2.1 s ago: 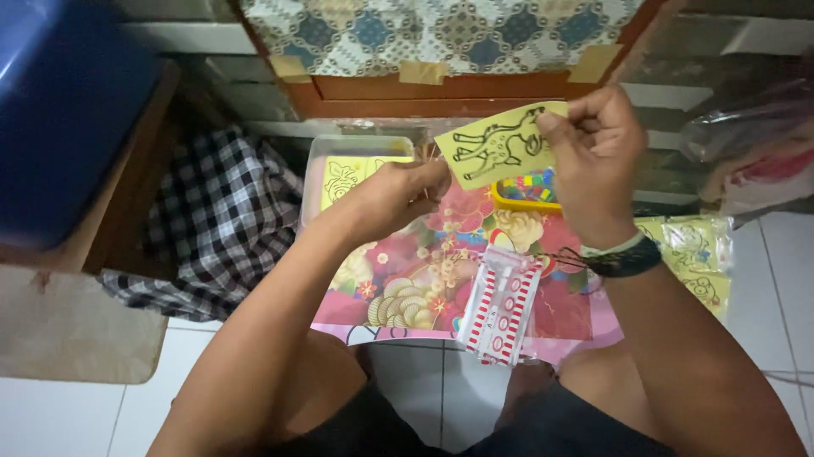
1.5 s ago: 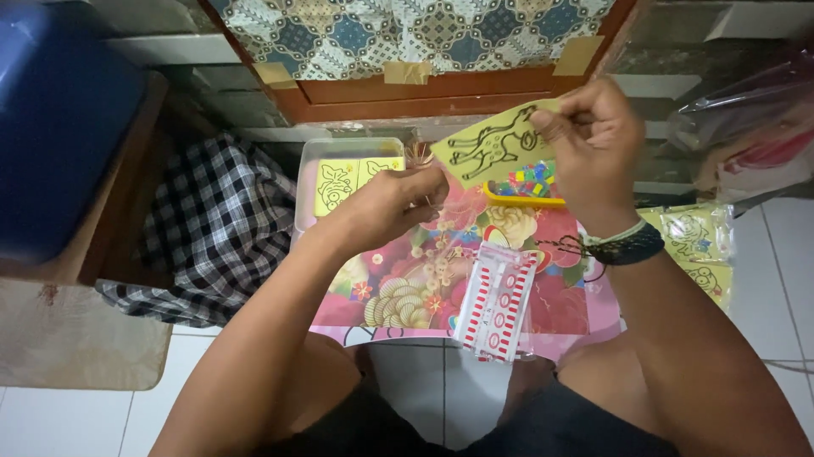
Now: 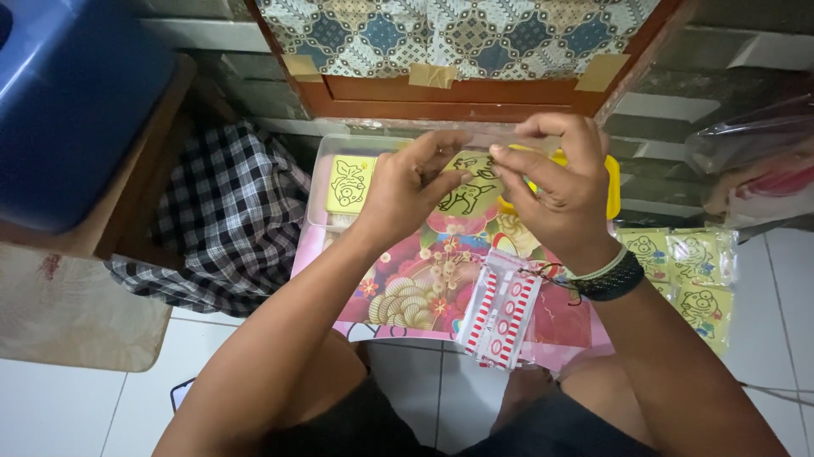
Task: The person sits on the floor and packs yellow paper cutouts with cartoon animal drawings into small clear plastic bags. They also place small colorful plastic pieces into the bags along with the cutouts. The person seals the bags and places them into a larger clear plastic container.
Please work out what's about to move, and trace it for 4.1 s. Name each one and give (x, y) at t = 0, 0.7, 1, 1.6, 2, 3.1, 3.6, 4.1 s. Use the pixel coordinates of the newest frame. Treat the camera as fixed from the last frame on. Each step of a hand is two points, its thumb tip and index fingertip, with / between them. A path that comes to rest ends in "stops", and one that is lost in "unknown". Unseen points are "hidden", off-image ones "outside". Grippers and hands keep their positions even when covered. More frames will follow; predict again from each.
yellow deer drawing card: (468, 185) (456, 212) (472, 227) (435, 217) (435, 215) (456, 233) (451, 235) (469, 171)
small clear plastic bag: (468, 178) (461, 204) (475, 220) (439, 210) (440, 208) (464, 227) (458, 229) (479, 171)
small packet of colorful pieces: hidden hidden hidden hidden hidden (518, 192) (468, 224) (472, 211)
left hand: (473, 180)/(471, 146) (458, 174)/(466, 109) (456, 203)/(477, 184) (425, 197)/(437, 180) (427, 195)/(437, 178) (456, 214)/(473, 202) (463, 210)/(476, 191) (465, 205)/(464, 137)
right hand: (495, 159)/(490, 151) (495, 180)/(495, 165) (494, 190)/(497, 181) (560, 193)/(552, 176) (561, 176)/(565, 179) (510, 190)/(506, 189) (499, 200)/(492, 212) (507, 171)/(508, 165)

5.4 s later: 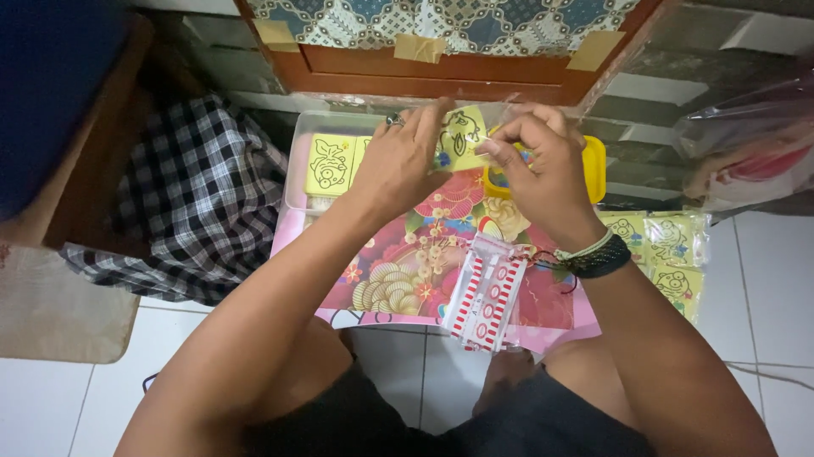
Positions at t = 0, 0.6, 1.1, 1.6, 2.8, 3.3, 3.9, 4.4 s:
yellow deer drawing card: (448, 140) (348, 102) (327, 99) (333, 99) (361, 96) (365, 92) (423, 129) (477, 146)
small clear plastic bag: (460, 140) (364, 96) (345, 91) (350, 92) (381, 89) (382, 87) (439, 126) (485, 147)
small packet of colorful pieces: (441, 160) (344, 126) (323, 122) (328, 121) (356, 120) (361, 116) (415, 149) (426, 146)
left hand: (443, 177)/(448, 104) (350, 148)/(335, 67) (328, 145)/(309, 64) (332, 144)/(315, 65) (363, 140)/(346, 64) (369, 138)/(352, 60) (414, 170)/(420, 91) (459, 183)/(480, 110)
right hand: (489, 142)/(491, 149) (451, 132)/(446, 122) (407, 96)/(426, 87) (420, 101)/(428, 94) (453, 118)/(451, 117) (457, 115)/(448, 94) (539, 110)/(544, 117) (498, 153)/(493, 148)

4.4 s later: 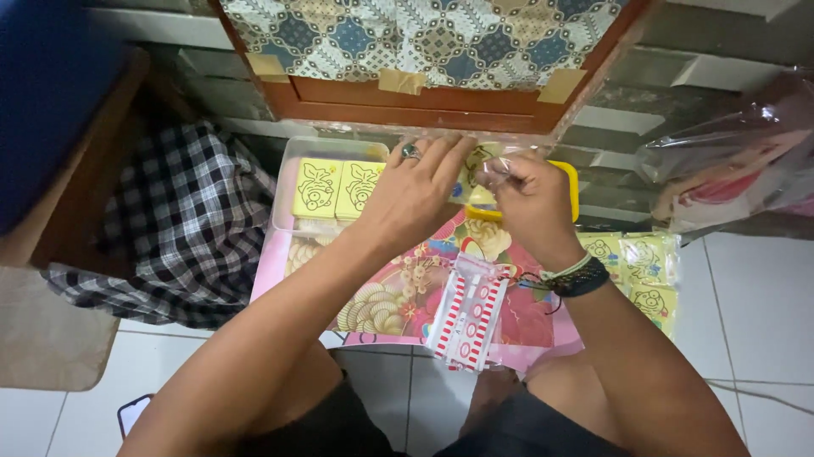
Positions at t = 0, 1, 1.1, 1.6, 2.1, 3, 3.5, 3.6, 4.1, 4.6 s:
yellow deer drawing card: (466, 171) (455, 140) (447, 136) (466, 137) (457, 192) (452, 204) (458, 201) (455, 201) (444, 195) (446, 201)
small clear plastic bag: (473, 173) (461, 142) (457, 138) (473, 144) (471, 187) (462, 190) (468, 190) (465, 190) (453, 184) (456, 190)
small packet of colorful pieces: (418, 171) (443, 166) (437, 161) (464, 176) (479, 216) (475, 222) (482, 221) (478, 221) (471, 213) (470, 216)
left hand: (449, 205)/(468, 139) (429, 147)/(428, 135) (420, 143)/(415, 127) (459, 163)/(440, 134) (464, 160)/(460, 161) (438, 141)/(443, 171) (447, 175)/(470, 176) (444, 171)/(467, 161) (432, 165)/(451, 142) (441, 181)/(457, 156)
right hand: (485, 178)/(480, 174) (505, 159)/(510, 147) (523, 149)/(528, 135) (520, 136)/(513, 141) (506, 157)/(498, 160) (500, 160)/(495, 171) (514, 158)/(506, 167) (509, 159)/(502, 168) (477, 182)/(485, 139) (476, 186)/(483, 158)

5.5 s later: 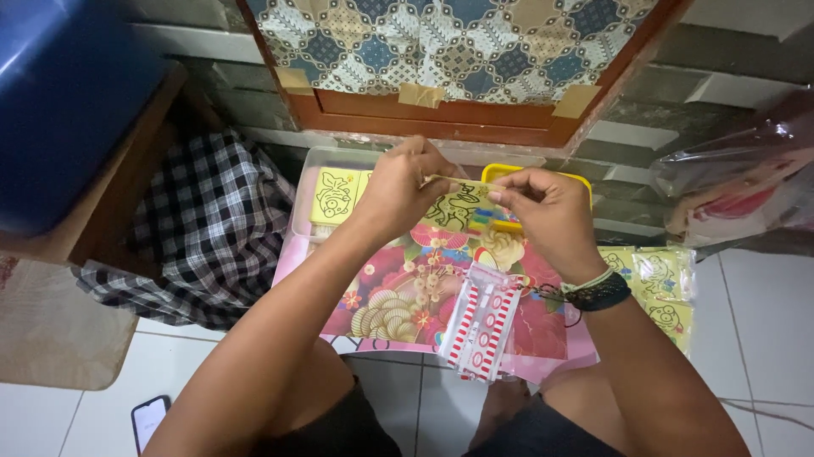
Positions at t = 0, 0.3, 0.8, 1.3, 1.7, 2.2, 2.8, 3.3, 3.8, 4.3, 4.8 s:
yellow deer drawing card: (458, 207) (461, 208) (469, 212) (475, 192) (624, 200) (683, 311) (613, 267) stops
small clear plastic bag: (466, 207) (467, 209) (474, 213) (480, 192) (629, 202) (686, 314) (615, 267) stops
small packet of colorful pieces: (481, 221) (485, 222) (496, 229) (507, 205) (657, 218) (697, 331) (628, 276) stops
left hand: (453, 187)/(458, 178) (446, 192)/(453, 180) (452, 186)/(451, 177) (450, 167)/(446, 160) (479, 205)/(482, 193) (459, 230)/(461, 220) (470, 230)/(471, 219) (468, 242)/(469, 230) (436, 256)/(448, 245) (386, 269)/(398, 253) (385, 265)/(395, 248)
right hand: (495, 200)/(495, 185) (500, 194)/(500, 191) (514, 172)/(512, 184) (509, 193)/(513, 190) (658, 209)/(662, 203) (702, 327)/(704, 326) (634, 268)/(634, 268) (615, 313)/(615, 316) (618, 259)/(615, 262) (502, 270)/(497, 265) (492, 278)/(486, 278)

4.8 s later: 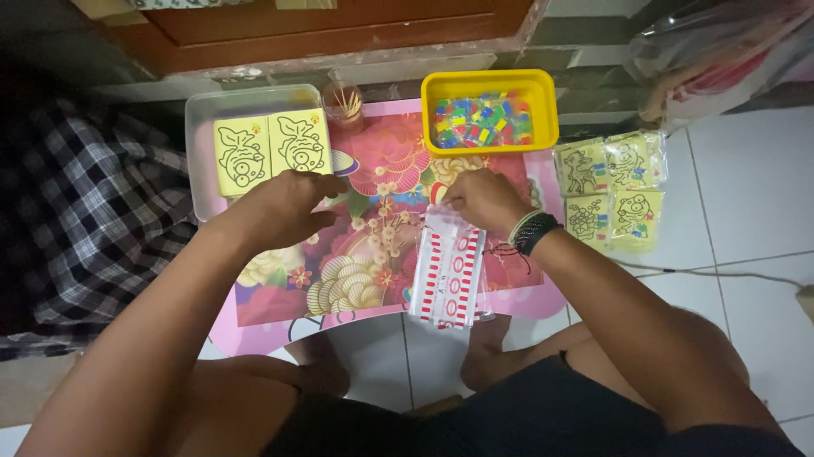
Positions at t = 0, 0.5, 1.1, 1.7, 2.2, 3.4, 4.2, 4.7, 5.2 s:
small clear plastic bag: (449, 260) (441, 211) (380, 174) (364, 162) (353, 145) (377, 178) (293, 188) (173, 214) (154, 209)
left hand: (325, 221)/(335, 197) (428, 230)/(429, 140) (384, 193)/(391, 154) (357, 172)/(351, 160) (328, 110)/(324, 114) (377, 182)/(406, 114) (290, 167)/(293, 163) (165, 202)/(162, 201) (158, 195)/(156, 193)
right hand: (457, 207)/(451, 208) (429, 177)/(432, 179) (405, 138)/(406, 134) (409, 147)/(400, 134) (400, 151)/(377, 114) (406, 175)/(399, 169) (387, 135)/(372, 116) (307, 139)/(297, 129) (331, 155)/(311, 128)

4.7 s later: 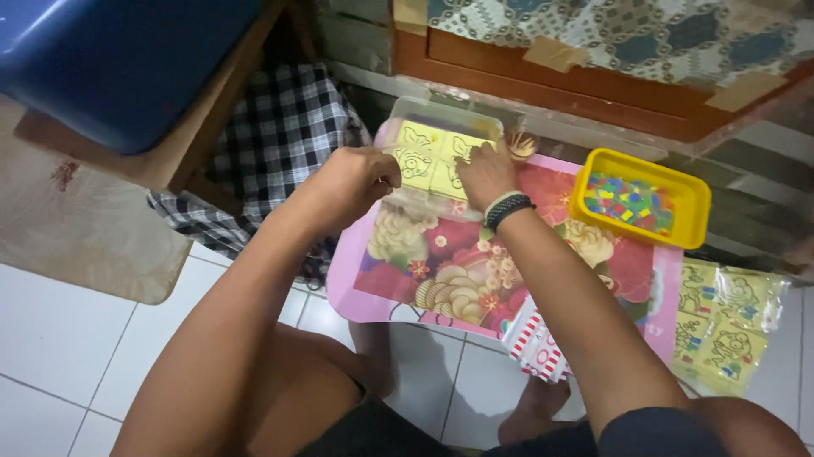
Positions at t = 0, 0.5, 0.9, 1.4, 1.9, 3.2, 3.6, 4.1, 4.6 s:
small clear plastic bag: (404, 203) (403, 196) (403, 198) (408, 198) (408, 199) (558, 231) (567, 236) (570, 249) (569, 263)
yellow fish drawing card: (463, 166) (463, 166) (463, 166) (463, 166) (460, 165) (636, 170) (650, 205) (618, 228) (572, 251)
left hand: (388, 190)/(388, 188) (389, 183)/(390, 181) (391, 183)/(393, 181) (395, 183)/(397, 182) (396, 182)/(399, 181) (542, 223)/(544, 218) (543, 230)/(551, 223) (548, 232)/(593, 179) (564, 245)/(592, 204)
right hand: (466, 177)/(462, 167) (474, 197)/(468, 169) (474, 182)/(474, 178) (467, 177)/(462, 169) (471, 176)/(468, 176) (695, 177)/(707, 184) (710, 197)/(710, 204) (684, 207)/(676, 220) (610, 225)/(613, 230)

